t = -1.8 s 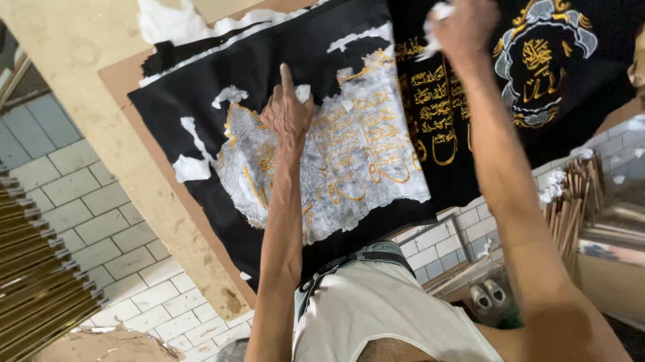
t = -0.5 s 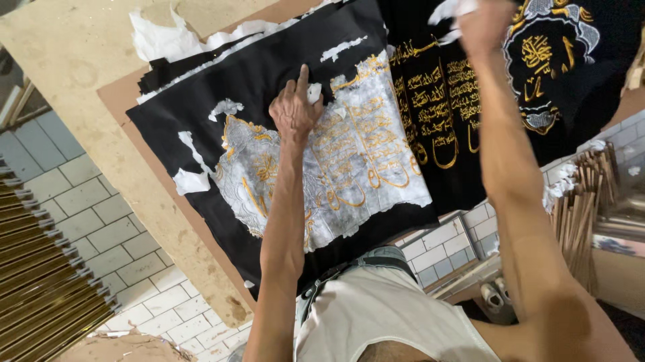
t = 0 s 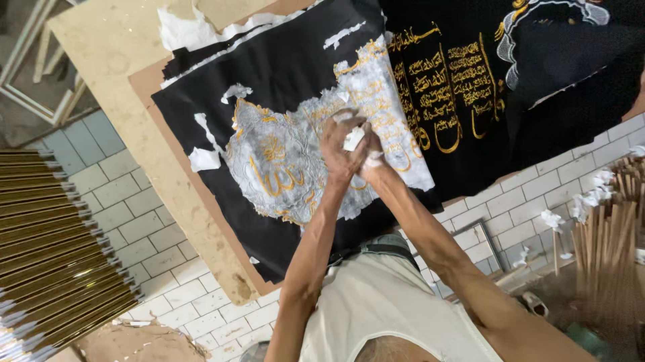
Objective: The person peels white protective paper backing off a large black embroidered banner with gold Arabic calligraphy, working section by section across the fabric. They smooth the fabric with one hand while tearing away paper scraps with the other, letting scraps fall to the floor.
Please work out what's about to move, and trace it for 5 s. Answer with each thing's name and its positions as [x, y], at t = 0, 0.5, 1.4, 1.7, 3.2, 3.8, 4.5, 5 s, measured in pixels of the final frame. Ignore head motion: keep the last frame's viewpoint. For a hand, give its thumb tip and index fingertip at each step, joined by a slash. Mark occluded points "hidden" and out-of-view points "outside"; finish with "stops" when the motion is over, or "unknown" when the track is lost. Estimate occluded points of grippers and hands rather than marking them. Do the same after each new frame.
crumpled wad of white backing paper: [354, 139] [309, 88] [318, 78] [311, 125] [228, 143] [229, 138] [289, 211] [332, 181]
narrow white paper strip: [343, 35] [337, 37] outside hidden hidden hidden hidden hidden
small curved white paper scrap: [237, 92] [237, 92] [237, 92] [237, 92] [198, 124] hidden hidden hidden
folded white paper scrap: hidden [316, 143] [316, 143] [316, 143] [316, 143] [316, 143] [326, 154] [349, 190]
left hand: [369, 131]/[363, 120] [313, 78]/[304, 76] [330, 76]/[306, 46] [322, 115]/[304, 98] [238, 137]/[186, 128] [255, 144]/[191, 107] [299, 210]/[277, 189] [334, 173]/[308, 161]
right hand: [355, 121]/[343, 118] [336, 52]/[330, 32] outside [333, 106]/[329, 103] [198, 110]/[179, 111] [223, 118]/[233, 126] [327, 164]/[330, 143] [334, 164]/[319, 168]

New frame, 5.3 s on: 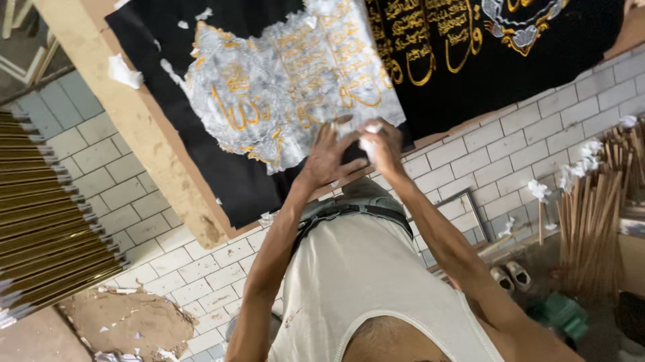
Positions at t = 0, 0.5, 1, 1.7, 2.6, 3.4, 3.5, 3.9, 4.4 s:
wide strip of white backing paper: hidden hidden hidden hidden hidden hidden hidden [347, 131] [391, 106]
left hand: [363, 164]/[358, 132] [281, 198]/[258, 173] [284, 184]/[272, 166] [277, 178]/[274, 166] [275, 170]/[267, 170] [280, 153]/[258, 140] [280, 154]/[254, 141] [303, 154]/[275, 130] [320, 151]/[297, 124]
right hand: [368, 133]/[365, 128] [550, 180]/[562, 172] [301, 158]/[297, 142] [289, 165]/[298, 162] [279, 162]/[287, 154] [286, 133]/[283, 121] [307, 127]/[303, 112] [340, 140]/[345, 114] [411, 96]/[410, 93]

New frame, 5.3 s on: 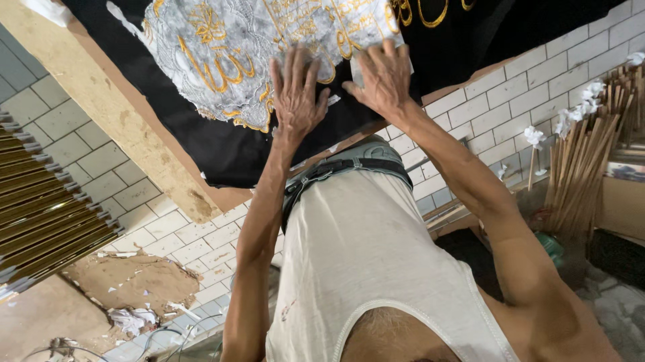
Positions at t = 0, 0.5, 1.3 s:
wide strip of white backing paper: [359, 68] [424, 41] [422, 80]
left hand: [327, 91]/[315, 58] [319, 86]/[321, 59] [351, 80]/[347, 51]
right hand: [351, 85]/[364, 59] [451, 36]/[455, 34] [418, 57]/[420, 58]

